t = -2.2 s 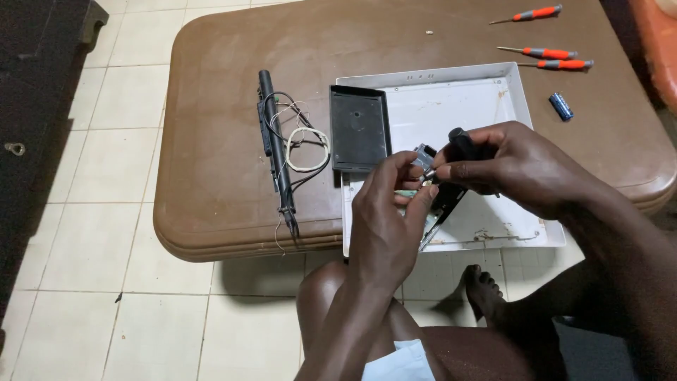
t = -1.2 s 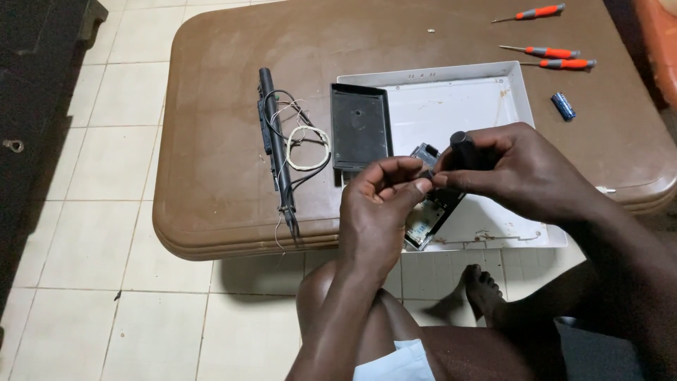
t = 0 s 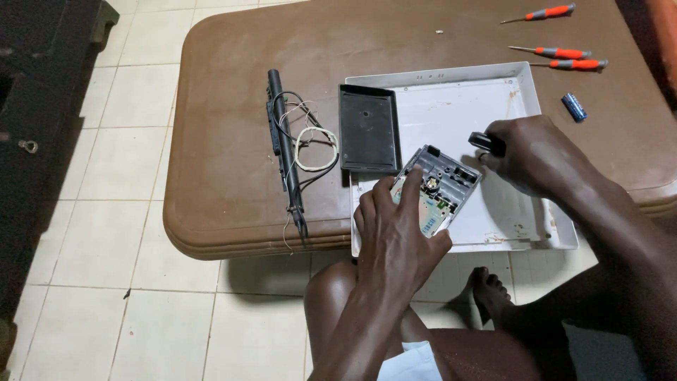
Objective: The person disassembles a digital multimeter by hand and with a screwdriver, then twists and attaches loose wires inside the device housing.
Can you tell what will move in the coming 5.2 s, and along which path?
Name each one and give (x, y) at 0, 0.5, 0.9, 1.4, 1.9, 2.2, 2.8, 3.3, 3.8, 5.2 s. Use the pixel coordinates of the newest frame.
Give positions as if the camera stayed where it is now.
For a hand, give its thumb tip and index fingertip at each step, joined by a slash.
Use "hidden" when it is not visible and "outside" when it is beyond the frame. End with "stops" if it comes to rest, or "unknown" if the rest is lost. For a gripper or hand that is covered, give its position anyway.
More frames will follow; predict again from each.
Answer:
black analog multimeter: (433, 193) (443, 179) (449, 178) (453, 172) (464, 190) (456, 168) (431, 199) (433, 186) (444, 191) (413, 185)
black-handled screwdriver: (488, 143) (492, 145) (502, 150) (513, 150) (535, 128) (553, 109) (500, 141) (507, 132) (501, 127) (537, 104)
left hand: (443, 237)/(417, 170) (442, 234)/(435, 155) (462, 222)/(434, 143) (400, 203)/(467, 171) (385, 219)/(487, 192) (423, 200)/(438, 149) (455, 241)/(425, 182) (443, 235)/(418, 175) (469, 199)/(402, 182) (423, 187)/(407, 176)
right hand: (473, 160)/(495, 158) (515, 158)/(495, 157) (486, 159)/(480, 151) (491, 166)/(502, 165) (511, 148)/(529, 158) (510, 130)/(515, 133) (468, 159)/(493, 174) (462, 153)/(492, 168) (473, 151)/(469, 147) (519, 120)/(541, 87)

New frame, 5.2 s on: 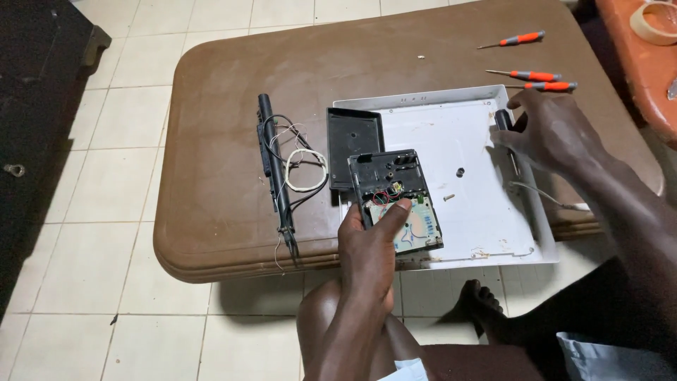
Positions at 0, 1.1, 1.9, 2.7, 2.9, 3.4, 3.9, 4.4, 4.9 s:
black analog multimeter: (396, 201) (405, 195) (367, 246) (394, 241) (395, 242) (397, 246) (398, 248) (412, 253) (431, 255)
black-handled screwdriver: (505, 125) (462, 159) stops
blue AA battery: hidden (548, 98) (437, 210) (439, 215) (437, 215) (435, 215) (441, 214) (458, 213) (472, 215)
left hand: (406, 203)/(391, 192) (417, 201)/(360, 194) (374, 262)/(353, 224) (403, 262)/(386, 243) (404, 264)/(389, 238) (408, 265)/(393, 238) (411, 265)/(394, 240) (424, 273)/(405, 243) (439, 279)/(422, 258)
right hand: (495, 137)/(513, 107) (555, 111)/(555, 94) (434, 204)/(452, 187) (437, 211)/(443, 185) (437, 214)/(451, 191) (434, 212)/(444, 191) (450, 201)/(457, 189) (468, 210)/(460, 178) (460, 233)/(440, 204)

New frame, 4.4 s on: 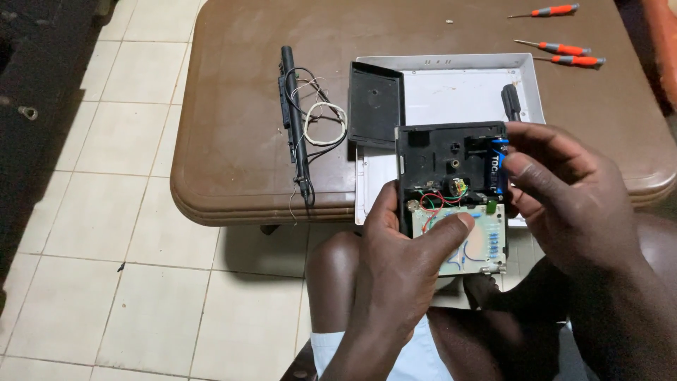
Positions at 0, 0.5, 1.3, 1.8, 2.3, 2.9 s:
black analog multimeter: (453, 198) (469, 204) (405, 180) (428, 179) (466, 190) (456, 193)
blue AA battery: (498, 167) (516, 167) (430, 141) (454, 142) (493, 152) (479, 155)
left hand: (465, 217)/(444, 190) (480, 224)/(461, 205) (417, 188)/(345, 184) (441, 188)/(414, 160) (470, 185)/(442, 163) (433, 175)/(420, 162)
right hand: (512, 162)/(504, 131) (502, 184)/(479, 157) (512, 148)/(509, 138) (511, 130)/(508, 123) (540, 124)/(551, 118) (537, 114)/(551, 97)

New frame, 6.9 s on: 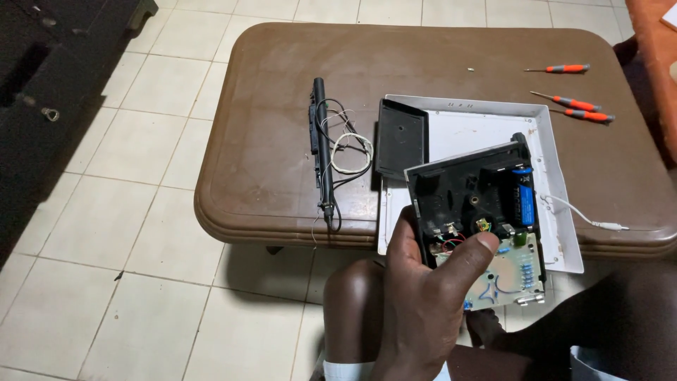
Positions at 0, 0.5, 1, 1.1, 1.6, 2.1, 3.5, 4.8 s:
black analog multimeter: (478, 228) (485, 227) (487, 228) (482, 227) (460, 219) (469, 221) (491, 221) (483, 215)
blue AA battery: (525, 199) (533, 204) (535, 204) (531, 202) (526, 183) (581, 143) (529, 178) (529, 178)
left hand: (486, 236)/(464, 203) (488, 248)/(457, 206) (493, 249)/(468, 212) (492, 249)/(467, 214) (496, 250)/(463, 207) (502, 250)/(463, 205) (488, 236)/(451, 211) (404, 287)/(424, 283)

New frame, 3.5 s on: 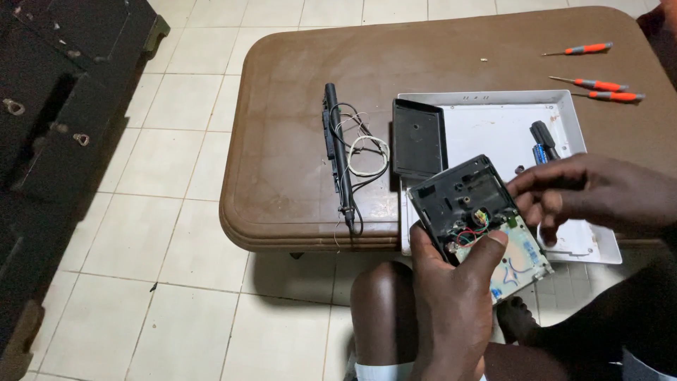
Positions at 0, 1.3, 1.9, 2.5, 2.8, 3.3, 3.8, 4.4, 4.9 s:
black analog multimeter: (479, 226) (495, 216) (477, 236) (476, 226) stops
bundle of black and white wires with green LED: (364, 155) (364, 155) (364, 155) (343, 166) (344, 169) (344, 210) (301, 264) (413, 212) (426, 202)
left hand: (495, 234)/(456, 209) (415, 288)/(436, 283) (306, 242)/(303, 239) (309, 223)/(312, 230) (314, 227)/(321, 229) (307, 195)/(313, 194) (298, 238)/(297, 231) (365, 279)/(363, 266) (396, 282)/(395, 272)
right hand: (543, 205)/(507, 195) (521, 229)/(515, 214) (498, 223)/(503, 234) (508, 214)/(513, 221) (505, 207)/(509, 218) (511, 202)/(512, 213) (436, 215)/(427, 208) (375, 232)/(372, 234) (373, 230)/(366, 224)

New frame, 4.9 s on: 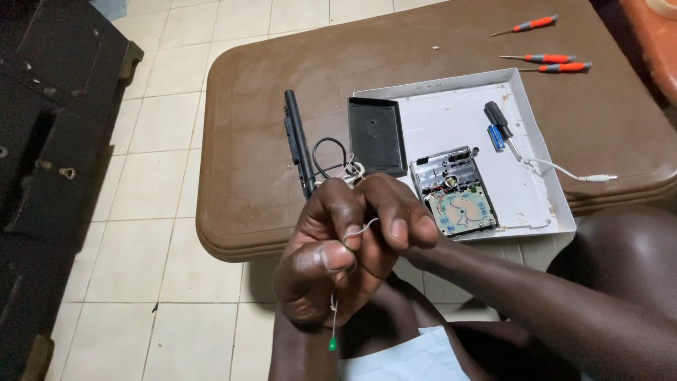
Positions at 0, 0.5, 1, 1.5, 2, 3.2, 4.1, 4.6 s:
bundle of black and white wires with green LED: (343, 173) (323, 181) (327, 213) (376, 219) (379, 223) (372, 223) (364, 224) (373, 228)
left hand: (348, 254)/(349, 246) (352, 249)/(352, 240) (323, 207)/(324, 200) (409, 223)/(409, 212) (411, 221)/(409, 213) (353, 182)/(360, 185) (409, 209)/(414, 203) (359, 187)/(368, 192)
right hand: (352, 217)/(347, 213) (357, 219)/(344, 208) (408, 226)/(405, 237) (432, 212)/(431, 212) (422, 220)/(417, 218) (413, 211)/(416, 217) (413, 218)/(411, 219) (410, 223)/(409, 227)

